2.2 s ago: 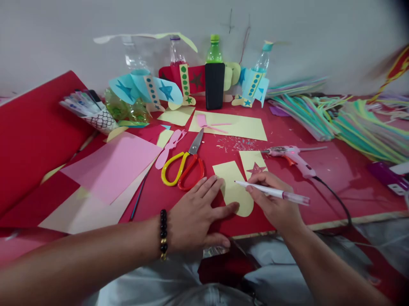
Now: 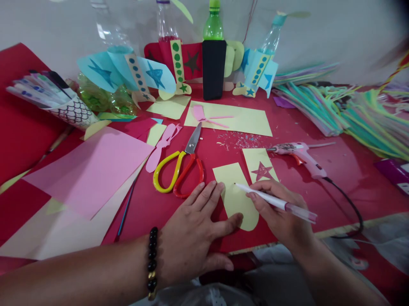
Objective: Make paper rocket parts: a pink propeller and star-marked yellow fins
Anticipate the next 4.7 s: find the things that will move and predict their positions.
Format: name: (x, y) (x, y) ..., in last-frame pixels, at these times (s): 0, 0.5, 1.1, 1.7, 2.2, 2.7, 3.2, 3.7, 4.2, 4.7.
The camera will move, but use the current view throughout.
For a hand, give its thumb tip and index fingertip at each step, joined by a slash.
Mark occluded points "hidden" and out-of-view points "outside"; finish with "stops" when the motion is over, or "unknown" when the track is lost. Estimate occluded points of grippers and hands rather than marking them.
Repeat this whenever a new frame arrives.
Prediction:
white and pink marker pen: (275, 201) (276, 203) (285, 209) (276, 205) (300, 219) (285, 219) (282, 221) (273, 220) (281, 212) (293, 206)
right hand: (252, 193)/(252, 191) (252, 196)/(252, 194) (257, 200)/(257, 199) (253, 195)/(253, 193) (266, 206)/(271, 213) (257, 210)/(258, 212) (254, 214)/(254, 216) (250, 214)/(247, 212) (255, 200)/(255, 203) (267, 191)/(268, 196)

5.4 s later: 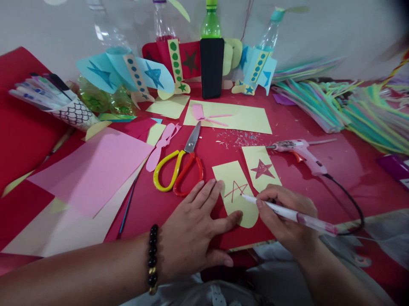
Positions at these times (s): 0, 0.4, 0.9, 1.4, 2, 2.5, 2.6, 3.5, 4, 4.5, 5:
white and pink marker pen: (289, 213) (287, 222) (282, 220) (284, 226) (272, 219) (268, 221) (269, 221) (304, 222) (292, 213) (278, 205) (298, 218)
right hand: (258, 200)/(261, 205) (256, 212)/(257, 215) (252, 211)/(252, 212) (254, 218)/(254, 221) (249, 216)/(244, 211) (246, 217)/(240, 212) (247, 217)/(241, 212) (270, 208)/(274, 213) (262, 199)/(262, 200) (255, 197)/(253, 194) (266, 205)/(269, 210)

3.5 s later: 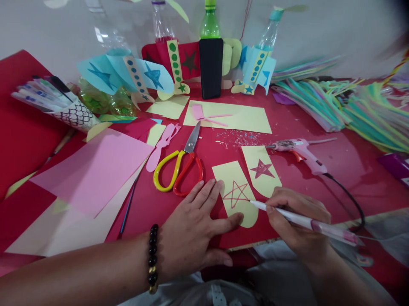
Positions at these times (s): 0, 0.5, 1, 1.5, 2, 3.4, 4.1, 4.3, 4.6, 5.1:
white and pink marker pen: (304, 221) (291, 212) (277, 204) (297, 217) (303, 220) (275, 203) (280, 207) (278, 213) (270, 217) (273, 217)
right hand: (269, 207)/(273, 213) (261, 199)/(261, 200) (255, 197)/(252, 193) (266, 205)/(268, 209) (268, 209)/(270, 212) (254, 195)/(253, 195) (255, 197)/(255, 197) (252, 205)/(251, 202) (247, 213)/(244, 210) (249, 210)/(247, 209)

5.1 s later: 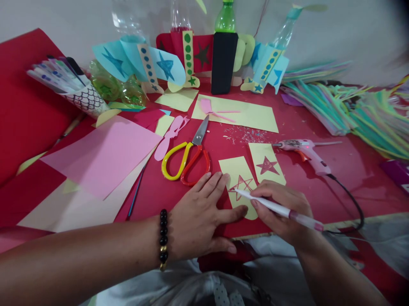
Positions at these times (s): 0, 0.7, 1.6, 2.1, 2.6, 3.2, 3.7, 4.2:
white and pink marker pen: (279, 209) (283, 211) (281, 208) (283, 211) (281, 208) (283, 209) (277, 210) (288, 205)
right hand: (255, 202)/(254, 200) (256, 203)/(255, 201) (257, 200)/(256, 198) (258, 202)/(257, 201) (257, 200)/(257, 199) (256, 202)/(256, 200) (253, 206)/(251, 202) (260, 195)/(261, 195)

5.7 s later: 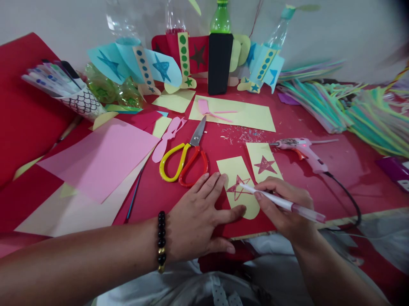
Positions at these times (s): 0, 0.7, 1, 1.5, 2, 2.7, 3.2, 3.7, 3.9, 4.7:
white and pink marker pen: (283, 203) (284, 209) (283, 206) (286, 214) (286, 214) (285, 208) (284, 207) (285, 204) (288, 204) (282, 200)
right hand: (258, 194)/(257, 193) (257, 203)/(257, 203) (257, 200)/(257, 199) (257, 207)/(257, 206) (258, 207)/(258, 207) (259, 200)/(259, 198) (258, 200)/(258, 198) (260, 196)/(260, 196) (259, 195)/(259, 194) (260, 191)/(260, 191)

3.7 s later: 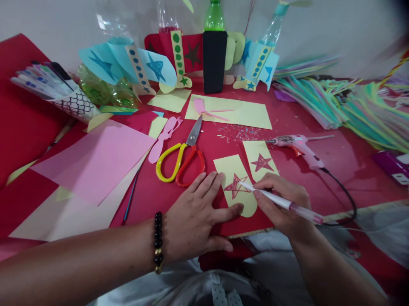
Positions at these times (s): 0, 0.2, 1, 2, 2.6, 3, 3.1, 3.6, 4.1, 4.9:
white and pink marker pen: (282, 201) (285, 201) (278, 197) (285, 205) (286, 209) (285, 211) (283, 210) (287, 216) (290, 215) (286, 216)
right hand: (257, 194)/(257, 194) (256, 193)/(256, 192) (256, 189)/(256, 190) (258, 195)/(258, 197) (257, 200)/(258, 200) (258, 205)/(256, 202) (257, 206)/(254, 202) (259, 210)/(256, 207) (262, 210)/(259, 206) (258, 209)/(257, 207)

